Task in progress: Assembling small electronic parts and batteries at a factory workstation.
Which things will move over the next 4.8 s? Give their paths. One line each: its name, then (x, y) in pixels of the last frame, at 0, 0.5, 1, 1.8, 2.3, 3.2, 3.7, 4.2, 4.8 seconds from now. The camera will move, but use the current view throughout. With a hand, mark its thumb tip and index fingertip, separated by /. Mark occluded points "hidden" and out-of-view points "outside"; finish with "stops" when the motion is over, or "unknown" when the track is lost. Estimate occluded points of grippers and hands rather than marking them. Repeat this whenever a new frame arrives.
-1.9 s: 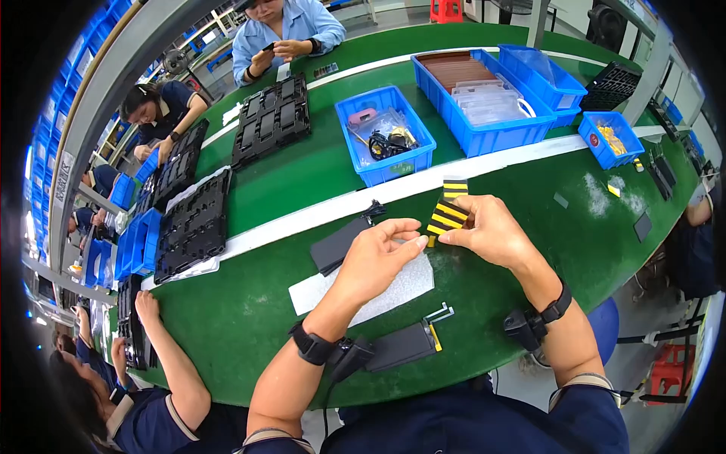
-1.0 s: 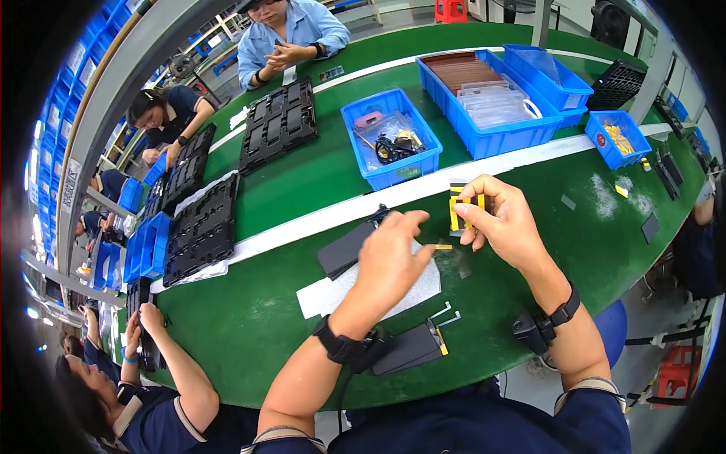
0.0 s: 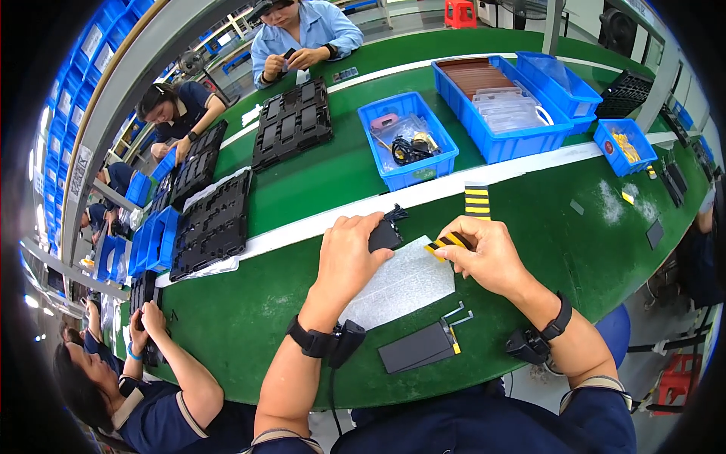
black and yellow adhesive strip sheet: (449, 244) (442, 251) (443, 247) (443, 247) (426, 248) (440, 247) (421, 253) (427, 261) (424, 265)
black battery with flex cable: (374, 238) (376, 243) (412, 283) (415, 286) (408, 280) (418, 284) (412, 290) (409, 294) (408, 296)
left hand: (386, 253)/(378, 220) (385, 256)/(381, 225) (424, 268)/(426, 250) (425, 264)/(426, 254) (410, 252)/(413, 251) (424, 261)/(418, 241) (417, 261)/(422, 251) (417, 267)/(427, 251) (416, 271)/(427, 252)

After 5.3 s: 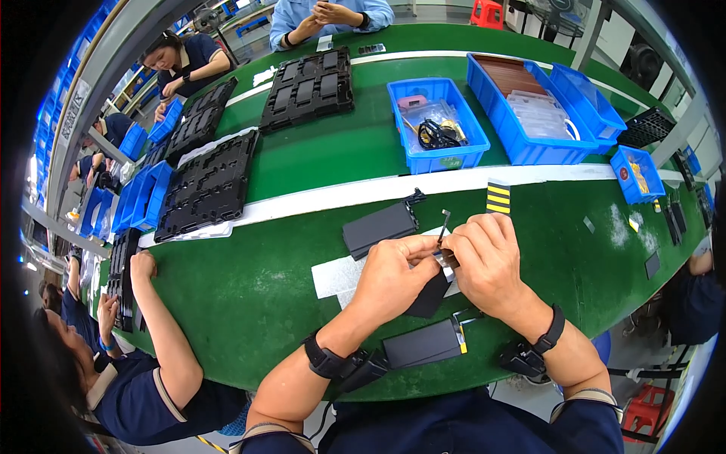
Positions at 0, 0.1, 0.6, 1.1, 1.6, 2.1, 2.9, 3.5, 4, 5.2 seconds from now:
black and yellow adhesive strip sheet: (447, 258) (449, 260) (481, 219) (474, 222) (477, 226) (481, 223) (466, 237) (459, 237) (455, 244) (442, 238)
black battery with flex cable: (430, 289) (429, 287) (421, 345) stops
black battery with flex cable: (379, 227) (379, 227) (379, 227) (379, 227) (379, 227) (379, 227) (399, 226) (416, 276) (438, 274) (431, 276)
yellow backing strip: hidden hidden hidden (465, 225) (463, 226) (457, 238) hidden hidden hidden hidden
left hand: (435, 260)/(445, 242) (434, 257)/(440, 240) (438, 307)/(446, 278) (446, 256)/(435, 234) (456, 230)/(456, 233) (443, 233)/(438, 217) (402, 233)/(398, 211) (421, 269)/(427, 256) (436, 259)/(441, 243) (430, 239)/(429, 237)
right hand: (455, 252)/(454, 239) (456, 253)/(454, 243) (478, 226)/(482, 221) (467, 235)/(477, 223) (474, 226)/(478, 222) (482, 215)/(483, 216) (465, 232)/(462, 227) (462, 242)/(464, 224) (460, 248)/(463, 229) (459, 259)/(454, 239)

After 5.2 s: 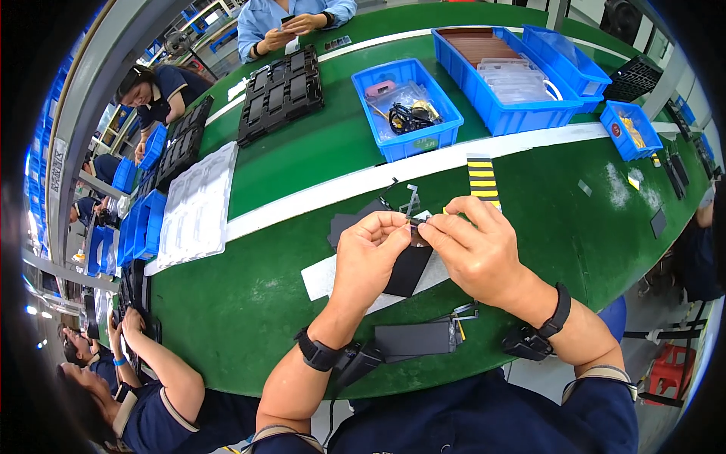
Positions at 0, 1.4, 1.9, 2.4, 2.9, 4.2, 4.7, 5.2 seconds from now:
black and yellow adhesive strip sheet: (420, 225) (424, 236) (425, 236) (426, 239) (426, 239) (451, 204) (472, 190) (467, 195)
black battery with flex cable: (408, 267) (424, 274) (422, 276) (420, 276) (419, 277) (411, 330) stops
black battery with flex cable: (347, 228) (347, 228) (347, 228) (347, 228) (347, 228) (347, 228) (347, 228) (376, 227)
left hand: (410, 226)/(410, 225) (425, 244)/(427, 226) (426, 244)/(426, 227) (425, 245)/(427, 226) (427, 242)/(427, 224) (437, 218)/(432, 209) (440, 207)/(439, 208) (380, 248)/(382, 204)
right hand: (442, 243)/(432, 224) (441, 237)/(435, 226) (440, 236)/(436, 224) (441, 235)/(433, 224) (439, 237)/(435, 222) (451, 219)/(456, 203) (469, 184)/(471, 187) (467, 186)/(464, 185)

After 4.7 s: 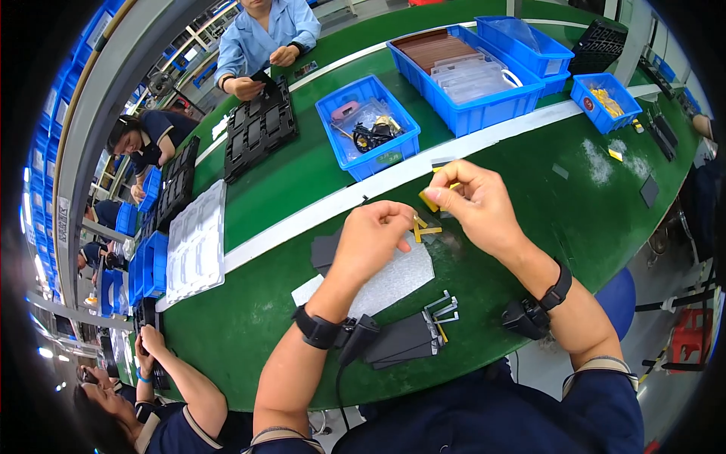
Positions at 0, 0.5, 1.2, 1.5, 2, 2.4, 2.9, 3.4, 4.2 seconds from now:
black and yellow adhesive strip sheet: (434, 196) (430, 202) (403, 226) (398, 235) (399, 235) (398, 237) (399, 237) (399, 238) (392, 236)
black battery with flex cable: (327, 250) (350, 245) (358, 258) (389, 275) (392, 276) (392, 277) (390, 278) (391, 278) (383, 279)
left hand: (411, 217)/(411, 218) (360, 263)/(356, 222) (365, 243)/(360, 227) (395, 256)/(395, 238) (397, 257)/(397, 239) (398, 257)/(397, 241) (397, 257)/(397, 241) (398, 258)/(398, 242) (391, 246)/(396, 243)
right hand: (429, 191)/(433, 193) (428, 193)/(426, 192) (412, 228)/(405, 221) (409, 234)/(413, 226) (408, 236)/(412, 226) (408, 237)/(412, 226) (408, 236)/(412, 226) (408, 238)/(412, 226) (406, 246)/(398, 235)

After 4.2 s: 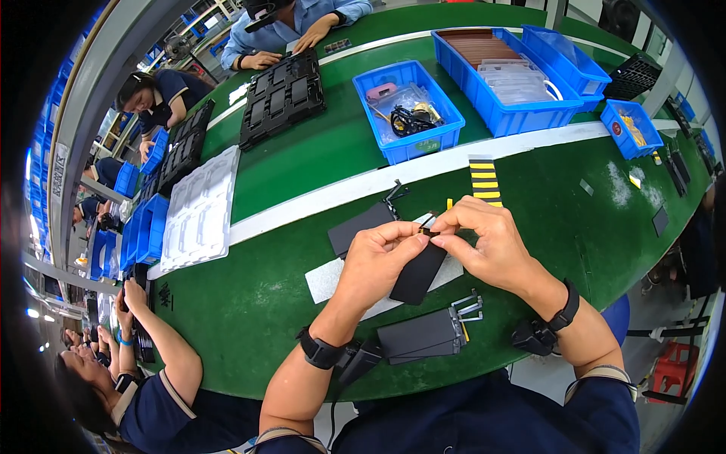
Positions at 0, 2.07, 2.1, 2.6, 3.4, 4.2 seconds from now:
black battery with flex cable: (419, 270) (427, 267) (427, 267) (429, 275) (427, 278) (422, 334)
right hand: (442, 238)/(435, 226) (442, 231)/(444, 224) (442, 232)/(442, 224) (446, 236)/(440, 225) (445, 236)/(443, 228) (462, 211)/(462, 209)

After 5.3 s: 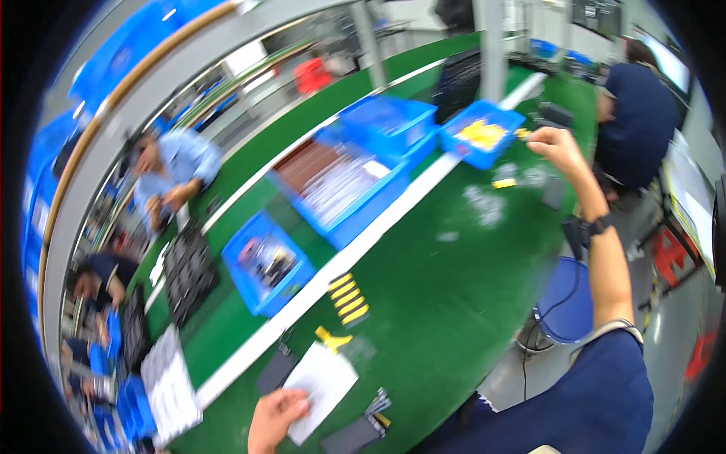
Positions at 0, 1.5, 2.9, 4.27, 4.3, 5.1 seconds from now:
black and yellow adhesive strip sheet: (348, 300) (359, 266) (358, 286) (327, 327) (329, 329) (325, 353)
left hand: (306, 406)/(304, 396) (342, 343)/(341, 331) (331, 299)/(344, 286) (323, 340)/(324, 338) (326, 340)/(325, 338) (287, 376)/(270, 358)
right hand: (529, 145)/(529, 142) (377, 239)/(376, 233) (374, 239)/(373, 241) (314, 331)/(308, 321) (315, 332)/(309, 321) (334, 359)/(309, 354)

